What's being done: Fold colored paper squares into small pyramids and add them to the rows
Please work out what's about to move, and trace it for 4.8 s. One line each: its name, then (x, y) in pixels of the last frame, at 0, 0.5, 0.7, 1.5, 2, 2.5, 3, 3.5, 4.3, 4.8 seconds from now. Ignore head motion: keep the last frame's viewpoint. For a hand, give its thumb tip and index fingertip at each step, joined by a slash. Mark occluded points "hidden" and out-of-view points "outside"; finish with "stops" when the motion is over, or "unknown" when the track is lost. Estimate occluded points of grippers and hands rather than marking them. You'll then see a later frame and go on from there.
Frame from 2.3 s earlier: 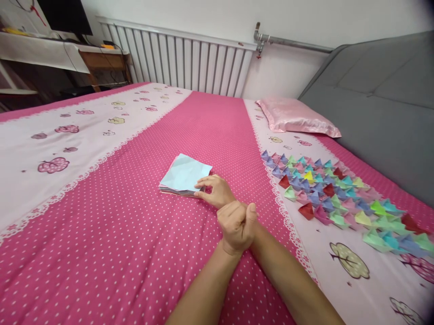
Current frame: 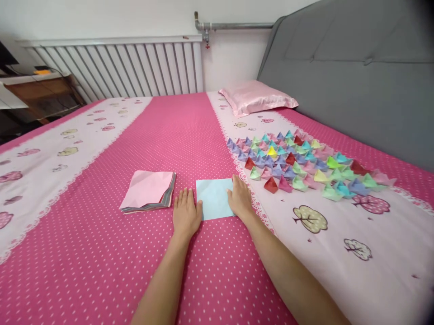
left hand: (199, 200)/(192, 189) (205, 201)/(199, 188) (205, 203)/(209, 196) (212, 200)/(212, 187) (214, 207)/(212, 189) (209, 202)/(210, 189) (203, 200)/(199, 187) (189, 199)/(193, 188) (199, 208)/(204, 199) (199, 201)/(203, 199)
right hand: (229, 189)/(233, 175) (232, 188)/(233, 172) (236, 185)/(234, 171) (231, 192)/(236, 182) (201, 202)/(204, 186) (209, 196)/(210, 184) (220, 195)/(221, 181) (240, 189)/(235, 175) (237, 199)/(228, 194) (235, 197)/(229, 194)

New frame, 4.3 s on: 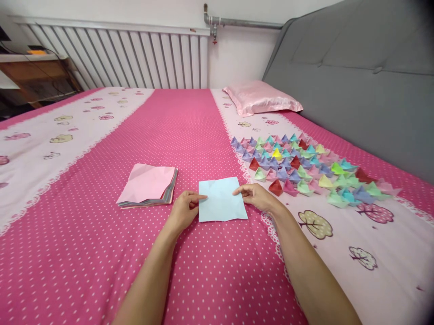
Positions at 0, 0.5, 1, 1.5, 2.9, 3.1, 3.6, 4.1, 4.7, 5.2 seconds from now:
light blue paper square: (221, 199) (221, 194) (220, 188) (218, 188) (215, 194) (211, 193) (213, 194) (214, 194) (210, 190) (209, 188)
left hand: (201, 206)/(207, 198) (202, 200)/(206, 197) (200, 196)/(196, 206) (199, 198)/(198, 203) (210, 200)/(201, 186) (212, 202)/(201, 186) (209, 202)/(200, 186) (199, 198)/(193, 185) (197, 194)/(190, 183) (191, 184)/(208, 190)
right hand: (241, 200)/(232, 194) (239, 197)/(233, 194) (234, 197)/(230, 193) (230, 191)/(239, 198) (228, 201)/(230, 178) (225, 206)/(208, 193) (231, 212)/(215, 200) (234, 208)/(228, 198) (228, 195)/(219, 194) (226, 194)/(217, 192)

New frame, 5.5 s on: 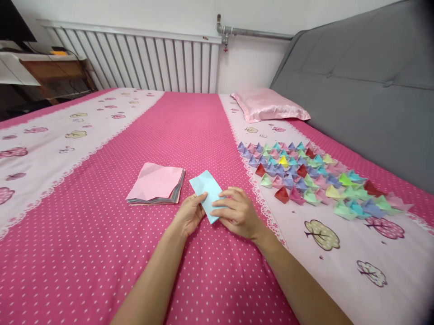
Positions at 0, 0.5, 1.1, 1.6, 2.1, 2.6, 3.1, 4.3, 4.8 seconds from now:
light blue paper square: (208, 194) (218, 203) (222, 188) (229, 205) (227, 203) (229, 207) (226, 211) (230, 201) (228, 195)
left hand: (208, 194)/(212, 190) (216, 199)/(220, 198) (223, 203)/(228, 200) (227, 213)/(233, 218) (221, 197)/(224, 201) (222, 199)/(225, 206) (224, 201)/(224, 206) (225, 202)/(225, 201) (228, 202)/(226, 209)
right hand: (218, 214)/(211, 215) (226, 202)/(219, 200) (225, 198)/(221, 196) (226, 198)/(229, 183) (227, 195)/(225, 194) (230, 191)/(228, 194) (226, 194)/(223, 197) (237, 186)/(232, 194) (235, 187)/(232, 186)

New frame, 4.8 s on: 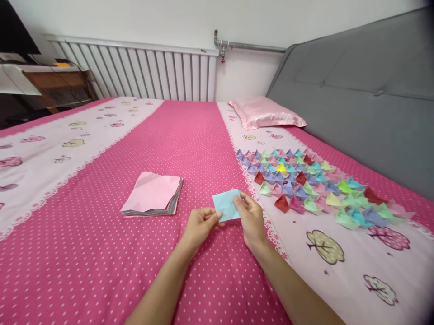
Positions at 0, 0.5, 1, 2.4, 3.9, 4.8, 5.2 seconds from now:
light blue paper square: (227, 205) (224, 199) (223, 198) (215, 202) (211, 200) (212, 194) (211, 194)
left hand: (227, 213)/(225, 220) (226, 214)/(222, 212) (227, 216)/(223, 206) (209, 205)/(214, 203) (208, 201)/(216, 195) (213, 201)/(221, 199) (220, 207)/(224, 204)
right hand: (234, 197)/(232, 195) (229, 199)/(228, 198) (235, 194)/(229, 195) (227, 210)/(221, 206) (225, 213)/(219, 208) (229, 203)/(229, 206) (228, 204)/(231, 210)

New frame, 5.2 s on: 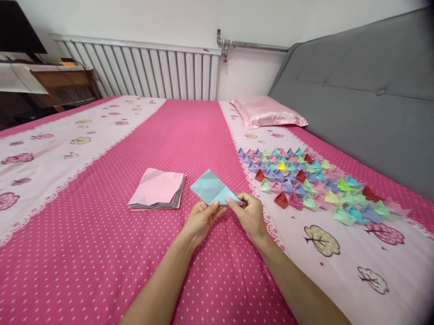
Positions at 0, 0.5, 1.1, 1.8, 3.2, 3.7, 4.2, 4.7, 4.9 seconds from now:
light blue paper square: (213, 190) (213, 189) (211, 186) (208, 185) (222, 197) (224, 196) (221, 190) stops
left hand: (221, 201)/(225, 198) (218, 200)/(220, 199) (212, 197)/(217, 200) (207, 196)/(209, 197) (216, 201)/(216, 193) (216, 203)/(217, 192) (223, 206)/(218, 193) (217, 201)/(213, 191) (217, 201)/(214, 191)
right hand: (229, 198)/(232, 205) (228, 199)/(236, 201) (235, 192)/(236, 189) (232, 199)/(231, 190) (235, 204)/(227, 201) (232, 205)/(225, 198) (229, 200)/(224, 197) (232, 195)/(235, 201) (231, 195)/(237, 200)

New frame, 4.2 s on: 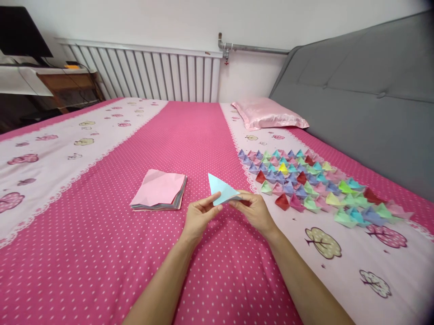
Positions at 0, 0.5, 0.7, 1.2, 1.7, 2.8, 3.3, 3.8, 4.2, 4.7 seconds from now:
light blue paper square: (222, 191) (220, 190) (220, 190) (221, 193) (220, 198) (227, 200) (227, 200) (219, 195) (222, 206) (230, 215)
left hand: (224, 207)/(219, 194) (218, 202)/(214, 192) (218, 202)/(215, 192) (225, 204)/(207, 182) (227, 207)/(225, 206) (232, 214)/(225, 202) (234, 213)/(232, 221) (209, 194)/(213, 204) (215, 199)/(216, 213) (221, 204)/(220, 218)
right hand: (230, 201)/(225, 198) (233, 197)/(236, 202) (232, 197)/(238, 202) (235, 195)/(249, 197) (224, 205)/(227, 207) (226, 205)/(226, 202) (234, 196)/(234, 199) (230, 201)/(233, 201) (236, 199)/(231, 192) (243, 191)/(239, 196)

